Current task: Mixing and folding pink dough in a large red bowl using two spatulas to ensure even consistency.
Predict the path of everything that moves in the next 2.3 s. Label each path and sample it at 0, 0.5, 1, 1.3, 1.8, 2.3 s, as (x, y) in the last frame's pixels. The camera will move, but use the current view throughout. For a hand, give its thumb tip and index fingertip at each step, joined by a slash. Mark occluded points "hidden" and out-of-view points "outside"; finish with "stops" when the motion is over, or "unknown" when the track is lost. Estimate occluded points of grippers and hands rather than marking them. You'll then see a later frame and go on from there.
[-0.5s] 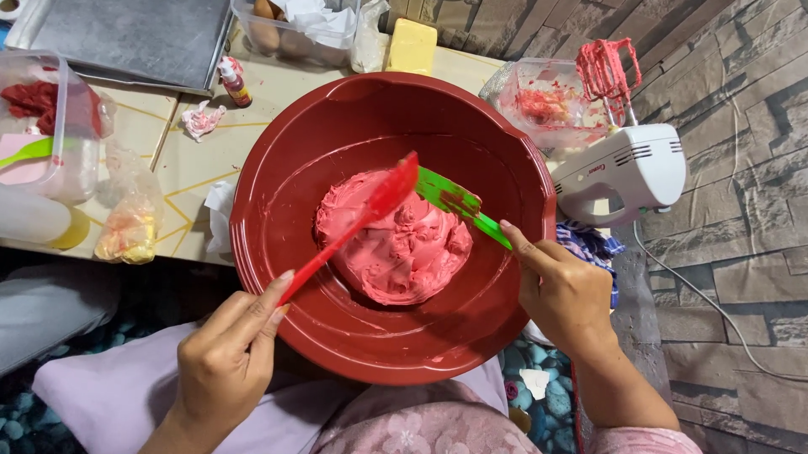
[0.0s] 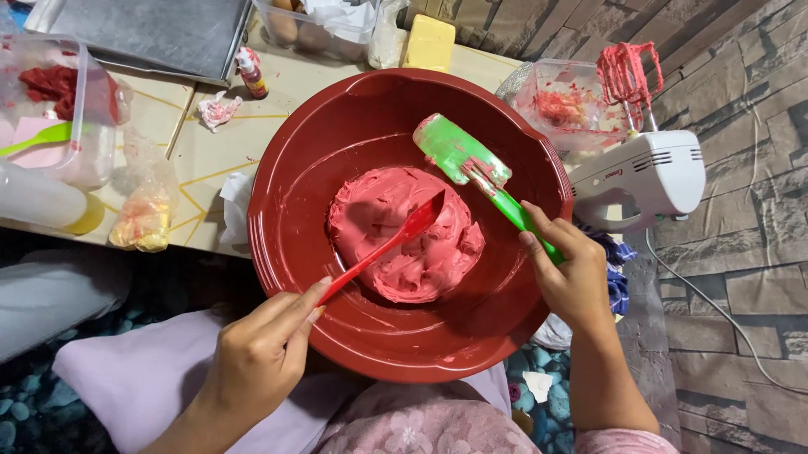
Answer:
red spatula: (380, 251) (383, 238) (387, 227) (381, 238) (364, 231) (365, 237)
green spatula: (487, 187) (489, 217) (522, 228) (476, 236) (514, 214) (487, 227)
left hand: (312, 308)/(326, 279) (313, 286)/(338, 260) (301, 285)/(331, 258) (315, 289)/(332, 258) (277, 288)/(326, 263) (254, 298)/(319, 276)
right hand: (526, 234)/(525, 204) (527, 265)/(525, 235) (567, 282)/(559, 255) (519, 285)/(515, 254) (564, 282)/(554, 248) (546, 276)/(525, 242)

